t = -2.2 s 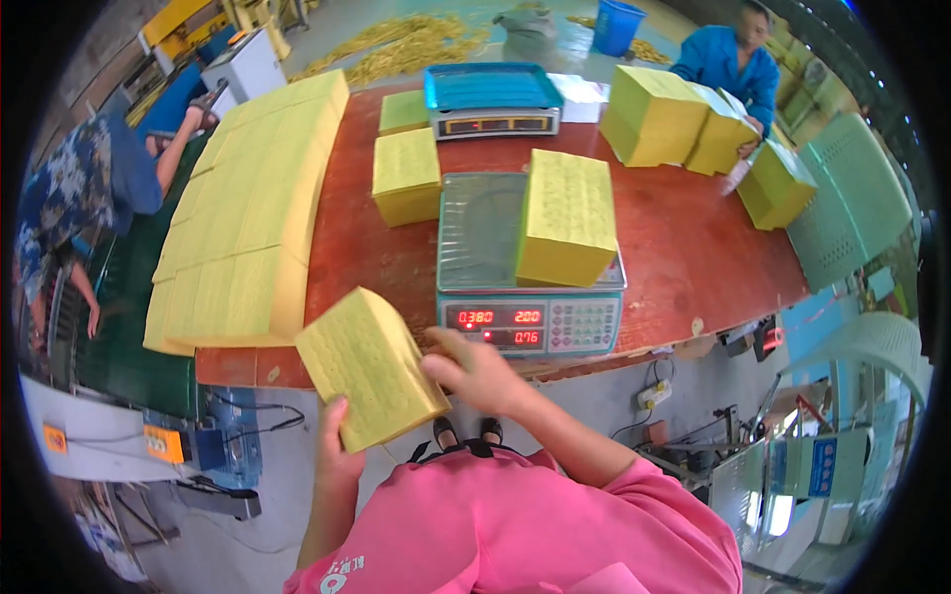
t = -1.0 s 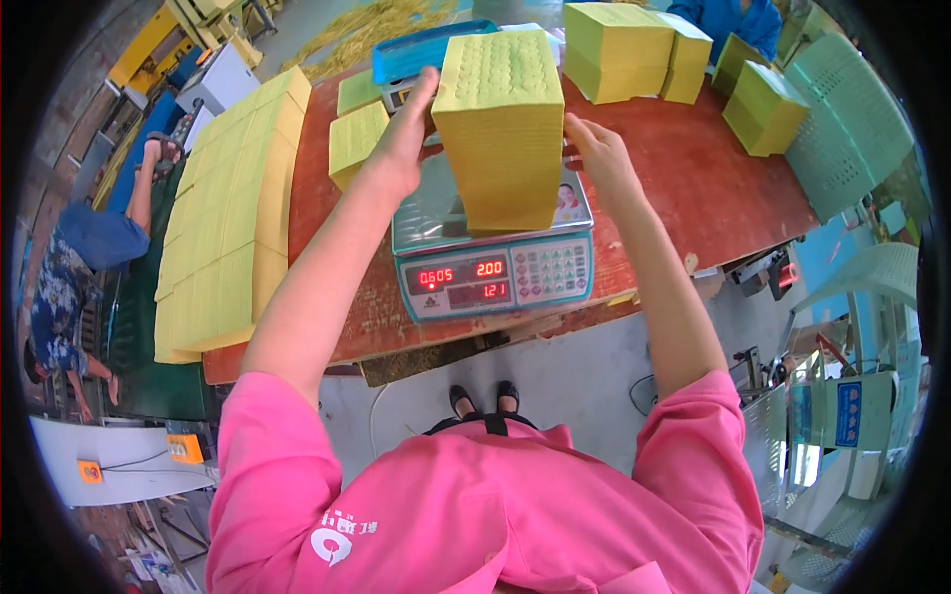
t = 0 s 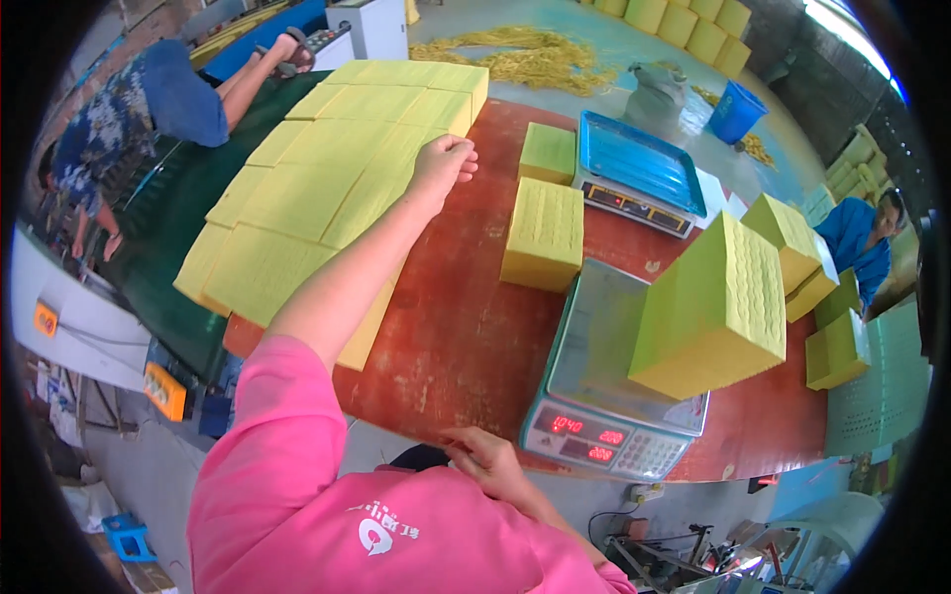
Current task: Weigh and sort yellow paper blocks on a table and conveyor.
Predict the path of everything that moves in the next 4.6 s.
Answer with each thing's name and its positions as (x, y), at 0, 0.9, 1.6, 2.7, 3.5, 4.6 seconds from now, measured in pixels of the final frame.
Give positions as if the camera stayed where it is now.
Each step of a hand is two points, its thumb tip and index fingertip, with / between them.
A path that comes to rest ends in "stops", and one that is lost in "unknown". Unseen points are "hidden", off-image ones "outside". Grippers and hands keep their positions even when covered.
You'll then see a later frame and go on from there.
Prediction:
thin sheaf of yellow paper: hidden hidden hidden (341, 303) (332, 295) (549, 329)
left hand: (470, 139)/(472, 145) (536, 161)/(534, 152) (507, 132)/(514, 110) (293, 339)/(306, 306) (309, 337)/(308, 323) (475, 314)/(492, 295)
right hand: (456, 449)/(447, 434) (439, 436)/(439, 411) (446, 425)/(447, 409) (440, 411)/(437, 403) (465, 405)/(458, 396) (583, 399)/(601, 344)

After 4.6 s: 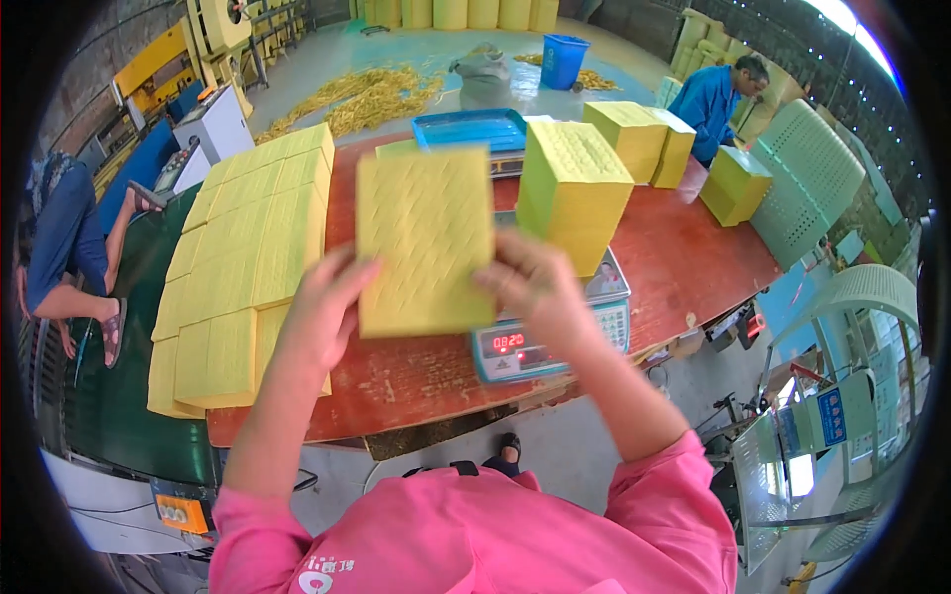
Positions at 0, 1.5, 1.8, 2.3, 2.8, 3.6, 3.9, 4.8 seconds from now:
thin sheaf of yellow paper: (425, 241) (578, 145) stops
left hand: (371, 254)/(382, 248) (534, 150)/(527, 173) (501, 149)/(502, 167) (384, 395)/(372, 380) (399, 392)/(382, 378) stops
right hand: (476, 274)/(471, 238) (601, 160)/(600, 150) (621, 160)/(604, 158) (620, 286)/(619, 274) stops

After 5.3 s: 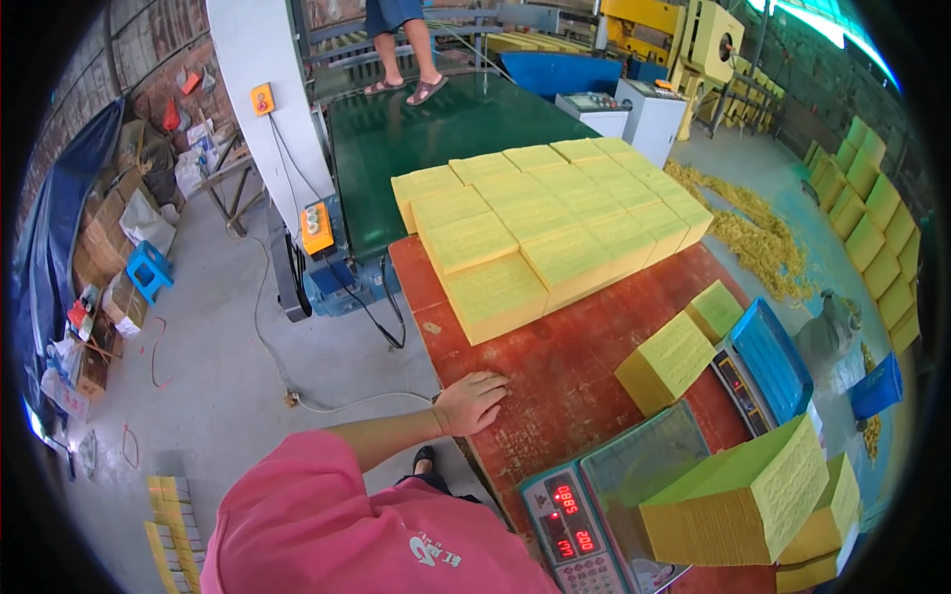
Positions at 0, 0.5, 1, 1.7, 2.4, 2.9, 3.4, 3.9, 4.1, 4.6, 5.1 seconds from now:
thin sheaf of yellow paper: hidden hidden hidden hidden (501, 292) (501, 292) (501, 292) (482, 309) (480, 328) (488, 379) (772, 461)
left hand: (497, 410)/(504, 394) (499, 414)/(508, 399) (491, 395)/(499, 383) (491, 398)/(500, 388) (627, 379)/(633, 376) (466, 305)/(478, 294) (460, 301)/(469, 295) (449, 326)/(452, 321) (447, 365)/(449, 358) (452, 356)/(457, 369) (761, 412)/(734, 422)
right hand: (652, 585)/(666, 585) outside/(672, 589) (649, 591)/(661, 584) outside outside outside outside (539, 486)/(544, 467) (496, 387)/(487, 373) (489, 425)/(495, 407) (756, 527)/(794, 509)

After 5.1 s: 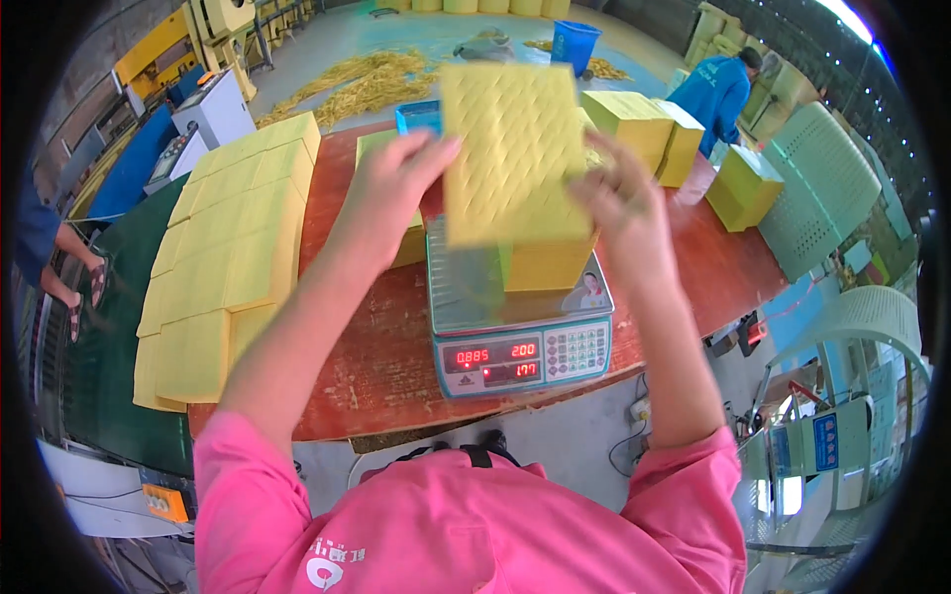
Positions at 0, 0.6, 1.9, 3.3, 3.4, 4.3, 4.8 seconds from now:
thin sheaf of yellow paper: (514, 153) (566, 135) hidden (575, 140) (575, 140) hidden hidden
few embossed yellow sheets: hidden hidden hidden (576, 135) (574, 133) (532, 353) (309, 358)
left hand: (455, 147)/(452, 176) (528, 122)/(520, 144) (348, 373)/(342, 382) (566, 175)/(566, 158) (562, 169)/(559, 157) (512, 423)/(519, 413) (295, 404)/(302, 406)
right hand: (572, 187)/(581, 147) (606, 143)/(609, 130) (630, 319)/(630, 311) unknown

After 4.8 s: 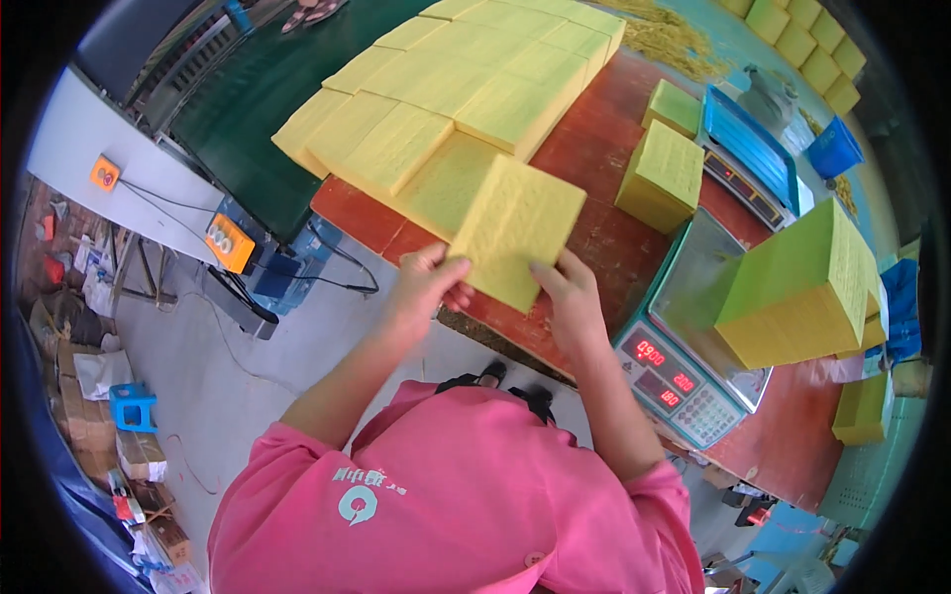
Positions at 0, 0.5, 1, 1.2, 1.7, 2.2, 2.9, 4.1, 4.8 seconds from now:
thick yellow paper block: (814, 279) (814, 279) (814, 279) (814, 279) (814, 279) (814, 279) (814, 279) (806, 276) (855, 391)
thick yellow paper block: (753, 316) (753, 316) (753, 316) (753, 316) (753, 316) (753, 316) (753, 316) (755, 329) (817, 416)
few embossed yellow sheets: (516, 232) (460, 185) (466, 170) (465, 179) (465, 179) (465, 179) (465, 179) hidden hidden
left hand: (467, 262)/(468, 267) (409, 206)/(401, 202) (474, 225)/(460, 177) (478, 235)/(466, 189) (476, 235)/(468, 188) (477, 236)/(469, 190) (625, 277)/(641, 260) (822, 237)/(806, 246) (861, 376)/(846, 378)
right hand: (538, 262)/(529, 253) (474, 205)/(472, 209) (479, 198)/(485, 196) (518, 249)/(521, 242) (551, 310)/(547, 301) (542, 317)/(542, 306) (592, 408)/(595, 399) (770, 341)/(755, 325) (828, 415)/(824, 408)

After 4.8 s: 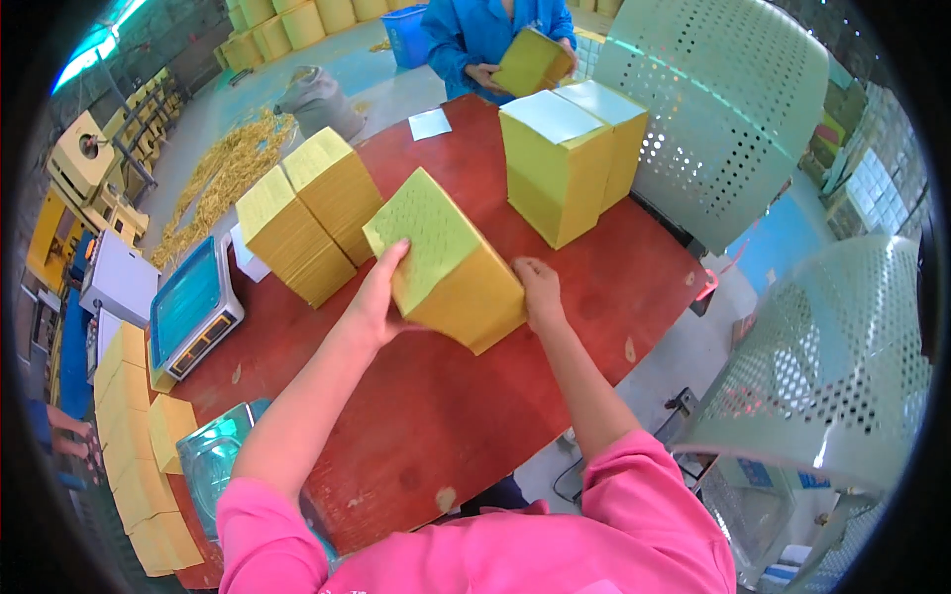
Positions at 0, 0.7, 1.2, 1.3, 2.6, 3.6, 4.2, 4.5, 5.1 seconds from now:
thick yellow paper block: (435, 249) (501, 167) (476, 218) stops
thick yellow paper block: (483, 309) (519, 242) (502, 252) stops
left hand: (405, 240)/(428, 251) (464, 155)/(477, 178) (299, 515)/(327, 498) (285, 553)/(305, 536) (182, 563)/(173, 557) (186, 540)/(166, 525) (188, 544)/(168, 528) (186, 538)/(167, 525) (178, 532)/(163, 520)
right hand: (517, 261)/(510, 260) (537, 274)/(537, 257) (463, 374)/(450, 374) (374, 454)/(361, 459) (254, 589)/(254, 591) (222, 563)/(222, 558) (224, 565)/(230, 558) (239, 562)/(233, 558) outside

